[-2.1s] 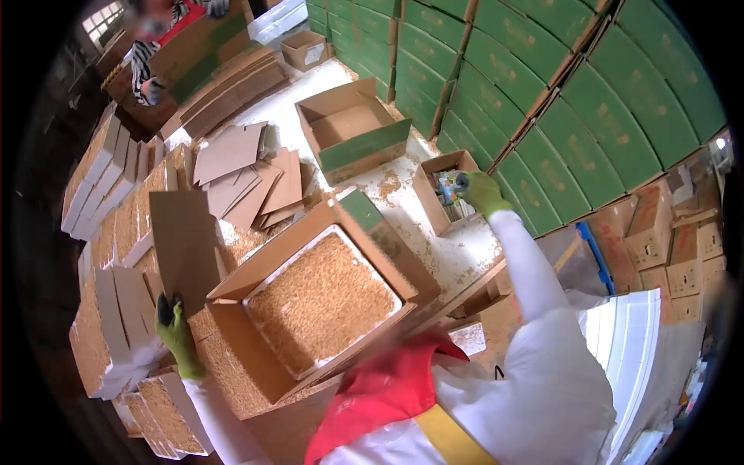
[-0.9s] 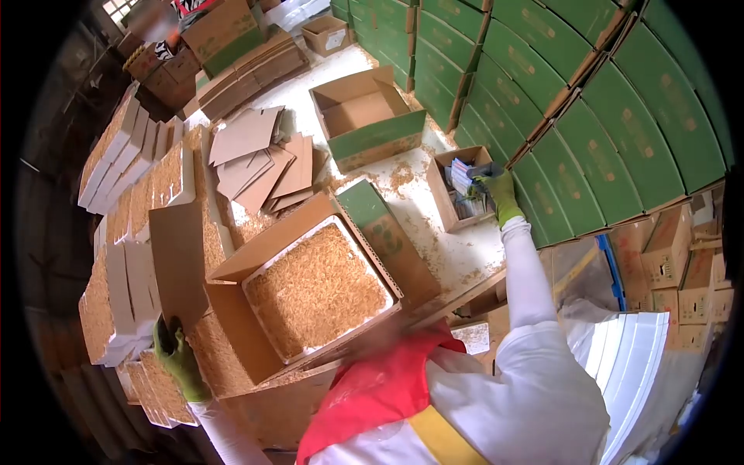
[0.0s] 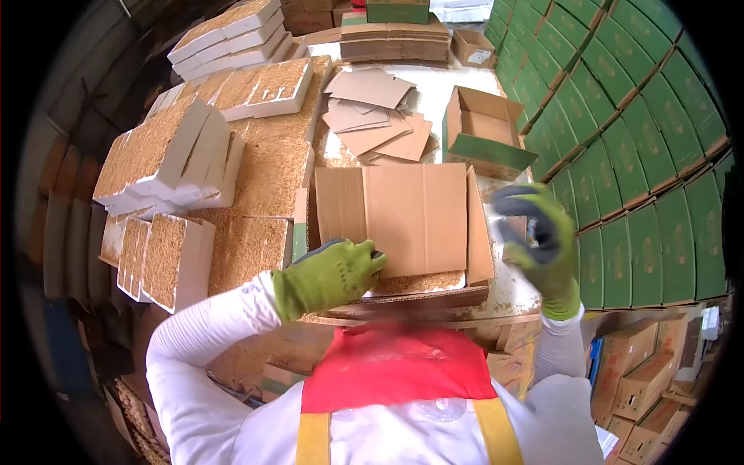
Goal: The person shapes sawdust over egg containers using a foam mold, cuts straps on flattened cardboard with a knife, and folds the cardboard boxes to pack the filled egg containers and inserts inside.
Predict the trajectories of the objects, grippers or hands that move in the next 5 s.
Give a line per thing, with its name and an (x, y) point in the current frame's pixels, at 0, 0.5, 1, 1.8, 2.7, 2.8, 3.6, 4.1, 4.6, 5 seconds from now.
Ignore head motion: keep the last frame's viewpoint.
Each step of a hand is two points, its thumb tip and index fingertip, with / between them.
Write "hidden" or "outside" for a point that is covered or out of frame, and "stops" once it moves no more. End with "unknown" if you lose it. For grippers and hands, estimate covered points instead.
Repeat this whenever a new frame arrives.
green and brown cardboard box: (401, 238) (401, 238) (391, 235) (500, 125) (487, 119) stops
green and brown cardboard box: (302, 232) (302, 232) (302, 232) (302, 232) (388, 221) (378, 226) (287, 252) (359, 256) (312, 280) (352, 261)
brown cardboard insert sheet: (392, 219) (388, 241) (384, 241) (485, 127) (496, 122) (496, 122) hidden hidden hidden hidden
left hand: (366, 281)/(363, 278) (289, 262)/(290, 226) (344, 247)/(333, 226) (471, 120)/(466, 111) (331, 281)/(294, 258) (342, 302)/(301, 267) (393, 247)/(384, 213) (369, 243)/(380, 216) (362, 233)/(363, 199) (338, 204)/(304, 188)
right hand: (500, 229)/(502, 211) (458, 251)/(448, 217) (427, 240)/(463, 207) (534, 160)/(529, 158) (462, 281)/(490, 251) (464, 282)/(496, 257) (411, 145)/(422, 121) (360, 145)/(350, 119) (431, 230)/(422, 204) (433, 158)/(443, 128)

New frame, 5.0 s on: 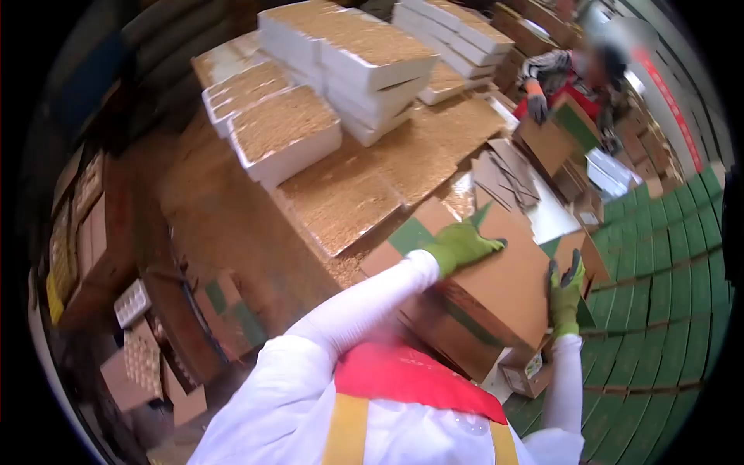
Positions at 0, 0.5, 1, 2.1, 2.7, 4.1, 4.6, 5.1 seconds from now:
green and brown cardboard box: (494, 285) (503, 283) (490, 297) (491, 307) stops
brown cardboard insert sheet: hidden hidden hidden hidden hidden (531, 228) (544, 214) (548, 273)
sawdust-filled white foam egg tray: (341, 206) (341, 206) (341, 206) (505, 198) (513, 293) (511, 322) stops
small printed packet: hidden hidden hidden hidden hidden (547, 359) (551, 369) (528, 340)
left hand: (503, 241)/(477, 206) (463, 253)/(453, 226) (370, 226)/(343, 207) (459, 171)/(464, 173) (461, 246)/(471, 227) (518, 216)/(536, 214) (525, 203)/(541, 196) (541, 314)/(555, 316)
right hand: (550, 264)/(565, 252) (489, 365)/(518, 338) (528, 302)/(552, 276) (551, 299)/(564, 279) (558, 333)/(566, 313) (538, 363)/(540, 361) (547, 369)/(548, 369) (553, 318)/(562, 308)

